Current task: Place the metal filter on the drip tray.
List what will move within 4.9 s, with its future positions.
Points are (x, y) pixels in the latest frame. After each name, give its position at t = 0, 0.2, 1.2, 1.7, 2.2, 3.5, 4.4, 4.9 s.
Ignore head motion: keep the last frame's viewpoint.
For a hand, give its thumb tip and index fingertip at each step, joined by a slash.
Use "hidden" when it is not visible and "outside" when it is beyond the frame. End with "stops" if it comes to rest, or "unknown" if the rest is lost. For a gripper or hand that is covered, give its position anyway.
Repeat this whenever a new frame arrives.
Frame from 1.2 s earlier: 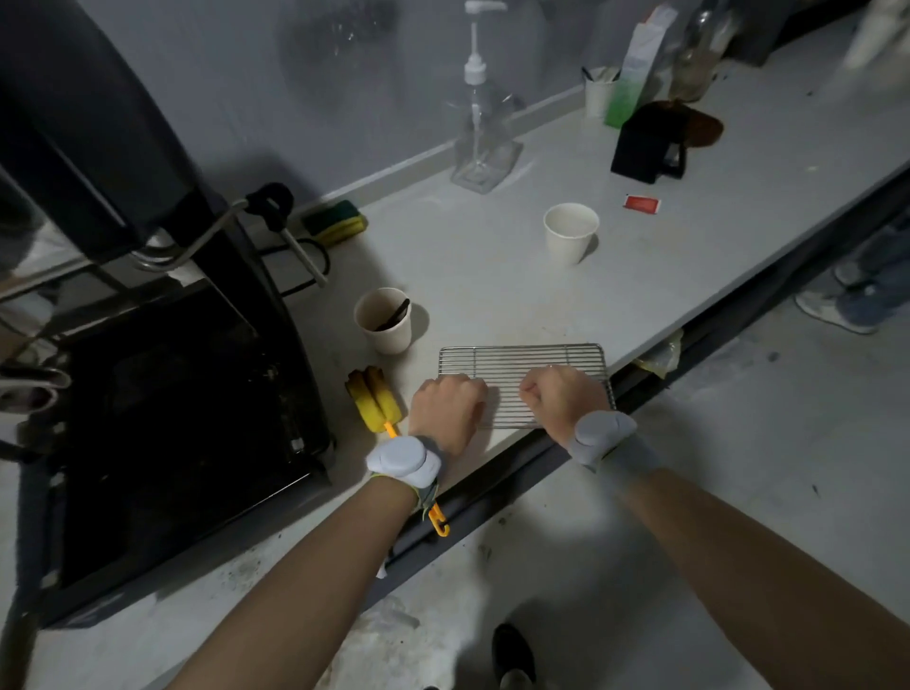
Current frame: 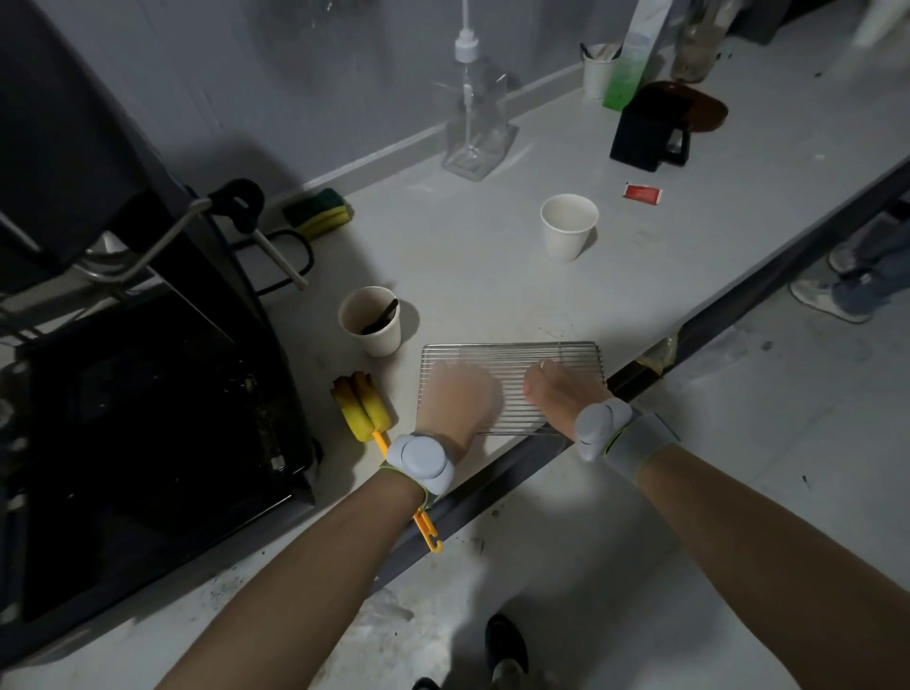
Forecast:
metal wire grate filter: (512, 387) (501, 384) (332, 421) (158, 488) (119, 501) (109, 514) (126, 489) (129, 485)
left hand: (464, 401)/(467, 418) (447, 410)/(454, 416) (268, 436)/(280, 418) (73, 522)/(101, 490) (45, 530)/(53, 508) (134, 585)/(115, 543) (138, 581)/(116, 531) (143, 567)/(117, 526)
right hand: (554, 392)/(536, 382) (541, 383)/(528, 375) (378, 408)/(369, 399) (199, 466)/(207, 450) (165, 472)/(175, 461) (165, 588)/(182, 498) (206, 537)/(186, 489) (212, 526)/(188, 478)

